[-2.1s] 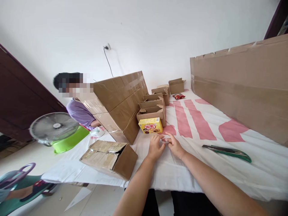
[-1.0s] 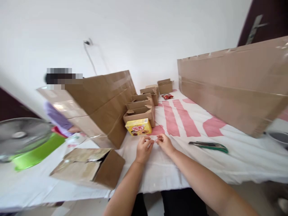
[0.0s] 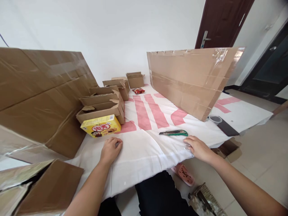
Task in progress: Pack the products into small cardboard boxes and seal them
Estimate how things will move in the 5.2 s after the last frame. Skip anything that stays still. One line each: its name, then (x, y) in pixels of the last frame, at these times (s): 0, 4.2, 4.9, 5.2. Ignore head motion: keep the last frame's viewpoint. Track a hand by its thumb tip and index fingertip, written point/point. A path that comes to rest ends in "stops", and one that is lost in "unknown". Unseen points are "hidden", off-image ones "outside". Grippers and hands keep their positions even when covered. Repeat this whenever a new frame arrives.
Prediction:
worn taped cardboard box: (40, 191) (125, 166) (128, 163) (130, 162)
green utility knife: (175, 133) (175, 133) (167, 132) (132, 129)
left hand: (121, 143)/(121, 143) (74, 202)/(92, 165) (95, 201)/(98, 162) (100, 200)/(99, 162)
right hand: (189, 148)/(183, 146) (171, 146)/(167, 142) (167, 132)/(164, 130) (131, 134)/(121, 128)

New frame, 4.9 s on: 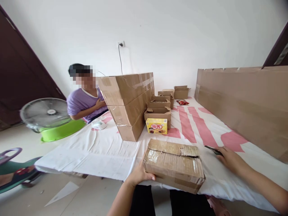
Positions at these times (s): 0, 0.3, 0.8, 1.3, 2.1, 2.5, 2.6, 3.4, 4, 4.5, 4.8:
green utility knife: (217, 152) (194, 135) (165, 150) (165, 149) (190, 152) (218, 153) (219, 149) hidden hidden hidden hidden
left hand: (154, 180)/(154, 151) (155, 181)/(155, 152) (157, 182)/(155, 150) (157, 182)/(152, 147) stops
right hand: (218, 152)/(213, 148) (195, 138)/(186, 131) (170, 155)/(160, 153) (169, 153)/(166, 146) (184, 154)/(173, 147) (226, 153)/(209, 146) (226, 151)/(214, 144) (192, 152)/(189, 146) (184, 142)/(185, 149) (167, 153)/(164, 152) (154, 152)/(157, 154)

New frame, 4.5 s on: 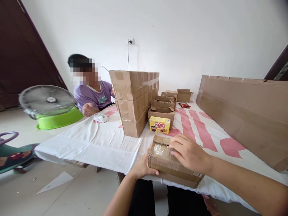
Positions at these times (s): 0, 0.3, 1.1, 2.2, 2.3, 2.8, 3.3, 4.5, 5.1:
worn taped cardboard box: (175, 163) (175, 164) (175, 164) (178, 171) (178, 171) (178, 170) (178, 170) (179, 169) (179, 167)
left hand: (159, 175)/(154, 142) (159, 176)/(154, 142) (159, 175)/(156, 144) (153, 148)/(159, 153) (154, 147)/(160, 152) (154, 150)/(159, 148) (154, 153)/(160, 148) (156, 154)/(161, 148) (153, 154)/(161, 147)
right hand: (173, 150)/(169, 148) (159, 148)/(162, 150) (162, 153)/(162, 153) (162, 153)/(156, 147) (161, 154)/(157, 151) (157, 153)/(157, 155) (159, 152)/(157, 153) (162, 151)/(159, 151) (160, 153)/(160, 150)

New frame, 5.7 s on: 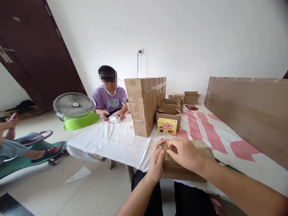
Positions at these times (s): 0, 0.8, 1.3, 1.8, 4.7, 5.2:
worn taped cardboard box: (185, 161) (186, 160) (187, 160) (185, 159) (189, 157) (189, 157)
left hand: (163, 150)/(169, 148) (164, 152)/(169, 148) (164, 151)/(168, 153) (164, 150)/(168, 156) (175, 166)/(175, 158) (182, 161)/(178, 139)
right hand: (170, 149)/(170, 149) (171, 150)/(169, 153) (175, 147)/(172, 149) (188, 150)/(188, 151) unknown

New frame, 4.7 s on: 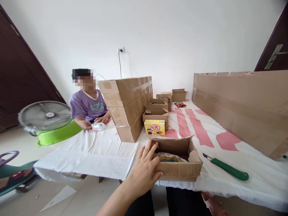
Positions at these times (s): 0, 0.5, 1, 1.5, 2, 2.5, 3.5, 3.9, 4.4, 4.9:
worn taped cardboard box: (175, 160) (174, 160) (173, 162) (174, 166) (170, 165) (159, 150) (159, 120) stops
colorful blue snack packet: (171, 158) (171, 158) (171, 158) (169, 157) (175, 131) (183, 126) (153, 114) (161, 119) (164, 161) (153, 149)
left hand: (161, 172)/(161, 163) (167, 166)/(164, 141) (168, 167)/(160, 156) (167, 168)/(163, 141) (161, 164)/(152, 129) (153, 148)/(150, 136) (149, 116)/(143, 111) (153, 120)/(147, 110) (150, 165)/(154, 153) (143, 152)/(135, 144)

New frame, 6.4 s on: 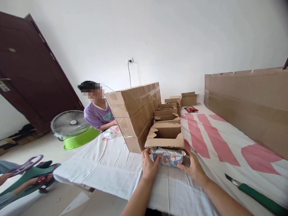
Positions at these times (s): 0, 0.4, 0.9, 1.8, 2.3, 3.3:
colorful blue snack packet: (167, 157) (168, 157) (169, 156) (163, 149) stops
small sealed cardboard box: hidden (121, 156) (121, 156) (121, 156) (121, 156) (173, 187)
left hand: (158, 153)/(151, 148) (156, 155)/(156, 154) (164, 159)/(161, 151) (161, 160)/(158, 148) (116, 138)/(116, 134) (143, 167)/(145, 163)
right hand: (180, 162)/(184, 148) (179, 165)/(181, 149) (179, 164)/(181, 157) (181, 164)/(181, 165) (181, 168)/(180, 169) (190, 153)/(182, 159)

